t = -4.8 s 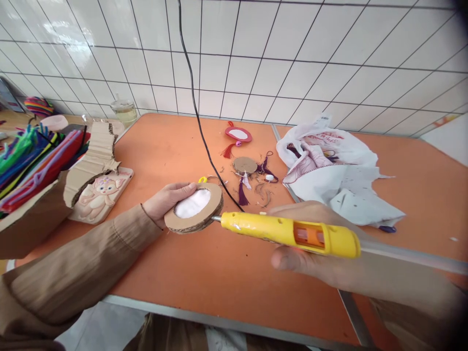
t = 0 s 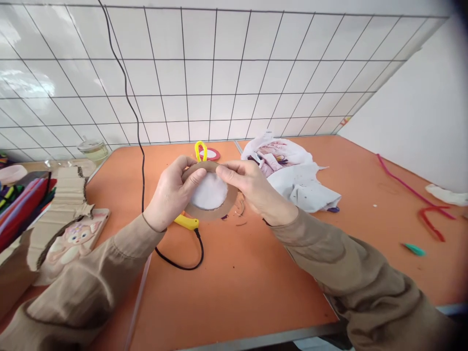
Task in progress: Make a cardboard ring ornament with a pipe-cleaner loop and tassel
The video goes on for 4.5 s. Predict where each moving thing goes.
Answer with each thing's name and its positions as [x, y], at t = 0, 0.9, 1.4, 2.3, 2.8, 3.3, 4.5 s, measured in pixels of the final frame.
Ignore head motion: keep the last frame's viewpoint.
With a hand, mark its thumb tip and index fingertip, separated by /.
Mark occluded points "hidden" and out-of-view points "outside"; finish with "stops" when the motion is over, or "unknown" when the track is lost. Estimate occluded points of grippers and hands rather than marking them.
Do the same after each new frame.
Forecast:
cardboard ring with white center and yellow loop: [209, 191] [211, 184] [203, 177] [198, 171] [171, 150] hidden [205, 175]
left hand: [205, 168]/[198, 175] [216, 185]/[208, 169] [198, 162]/[194, 168] [194, 158]/[194, 159] [162, 137]/[168, 143] unknown
right hand: [211, 167]/[223, 184] [217, 164]/[225, 180] [213, 164]/[227, 184] [209, 177]/[219, 195] [213, 209]/[203, 182] [225, 162]/[218, 151] [217, 169]/[245, 182]

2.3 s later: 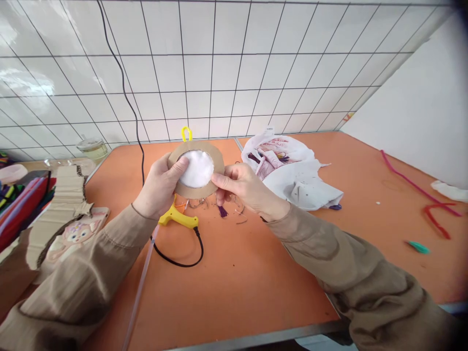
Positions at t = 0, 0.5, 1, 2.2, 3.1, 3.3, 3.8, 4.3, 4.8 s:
cardboard ring with white center and yellow loop: [196, 169] [169, 148] hidden [203, 173] [207, 169] [205, 167] [206, 182] [211, 189] [219, 205]
left hand: [193, 155]/[193, 156] [160, 134]/[166, 140] unknown
right hand: [207, 174]/[218, 193] [212, 208]/[203, 180] [224, 158]/[217, 148] [215, 166]/[244, 180] [217, 170]/[214, 170] [218, 171]/[215, 169] [214, 168]/[233, 182] [212, 173]/[226, 182] [226, 203]/[238, 200]

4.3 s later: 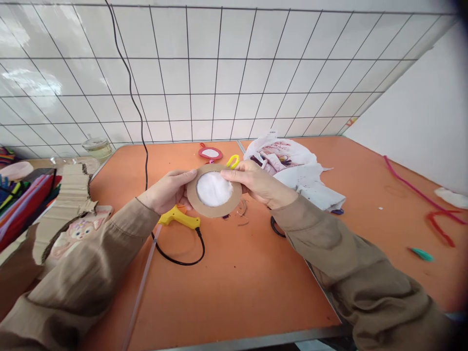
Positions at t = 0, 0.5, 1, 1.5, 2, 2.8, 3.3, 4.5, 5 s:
cardboard ring with white center and yellow loop: [214, 190] [222, 205] [226, 224] [216, 208] [213, 197] [210, 193] [212, 204] [218, 192] [213, 174]
left hand: [202, 169]/[205, 183] [185, 185]/[179, 190] [178, 203]/[160, 201] [220, 183]/[219, 197] [213, 175]/[217, 184] [214, 179]/[211, 184] [219, 190]/[211, 196] [208, 173]/[214, 182] [207, 170]/[208, 172]
right hand: [216, 175]/[229, 183] [228, 205]/[240, 201] [230, 222]/[244, 210] [218, 205]/[235, 201] [214, 187]/[235, 191] [215, 187]/[233, 190] [213, 187]/[214, 190] [214, 172]/[223, 182] [215, 174]/[222, 177]

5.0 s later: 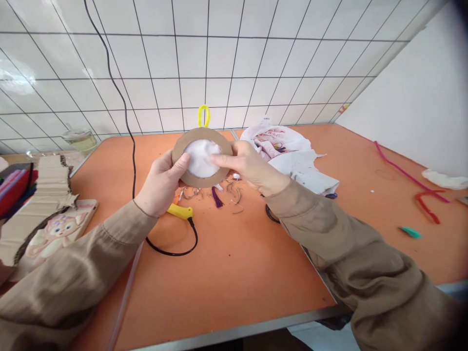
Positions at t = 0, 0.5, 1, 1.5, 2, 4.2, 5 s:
cardboard ring with white center and yellow loop: [203, 158] [205, 161] [207, 167] [199, 157] [202, 174] [159, 137] [186, 163]
left hand: [195, 153]/[197, 157] [206, 170]/[200, 159] [201, 160]/[200, 169] [192, 151]/[195, 153] [188, 149]/[198, 162] [140, 112]/[149, 114] [178, 140]/[189, 147]
right hand: [205, 157]/[213, 161] [201, 160]/[207, 156] [207, 146]/[207, 157] [211, 147]/[212, 146] [203, 161]/[219, 167] [237, 138]/[247, 151] [223, 136]/[227, 151]

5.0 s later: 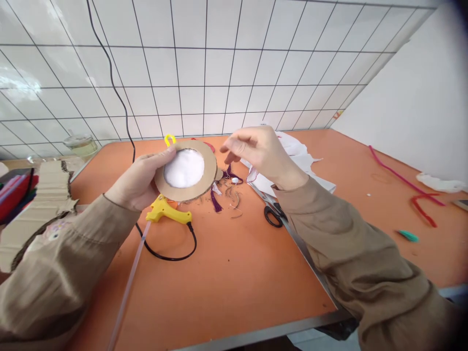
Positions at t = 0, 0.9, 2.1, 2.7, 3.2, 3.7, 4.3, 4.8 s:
cardboard ring with white center and yellow loop: [185, 169] [178, 214] [175, 242] [166, 235] [193, 251] stops
maroon tassel with white bead: [232, 177] [232, 177] [232, 177] [231, 172] [231, 170] [229, 169] [211, 204] [207, 206]
left hand: [177, 146]/[188, 153] [196, 187]/[195, 190] [192, 220]/[186, 221] [186, 220]/[181, 216] [204, 228]/[197, 230] [209, 196]/[209, 199] [206, 180]/[206, 180] [200, 175]/[193, 179]
right hand: [221, 142]/[225, 157] [226, 160]/[216, 161] [240, 182]/[235, 181] [242, 171]/[239, 175] [237, 163]/[237, 166] [232, 152]/[232, 156] [204, 185]/[211, 192] [201, 194]/[205, 189]

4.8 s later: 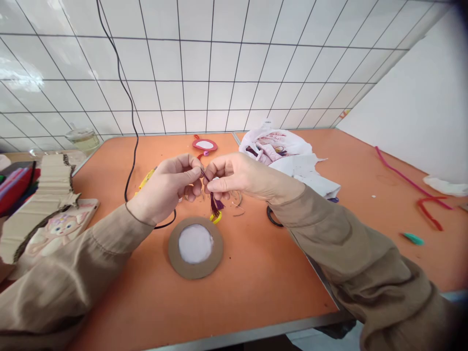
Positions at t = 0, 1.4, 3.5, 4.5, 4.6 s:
maroon tassel with white bead: [215, 202] [182, 184] [188, 188] stops
dark red frayed tassel: hidden [233, 165] [231, 174] [229, 151] [231, 154]
left hand: [204, 171]/[197, 175] [183, 138]/[173, 151] [189, 147]/[179, 156] [187, 154]/[182, 158] [186, 154]/[183, 159]
right hand: [205, 190]/[209, 185] [209, 187]/[195, 188] [234, 167]/[226, 171] [236, 153]/[230, 153] [232, 154]/[230, 155]

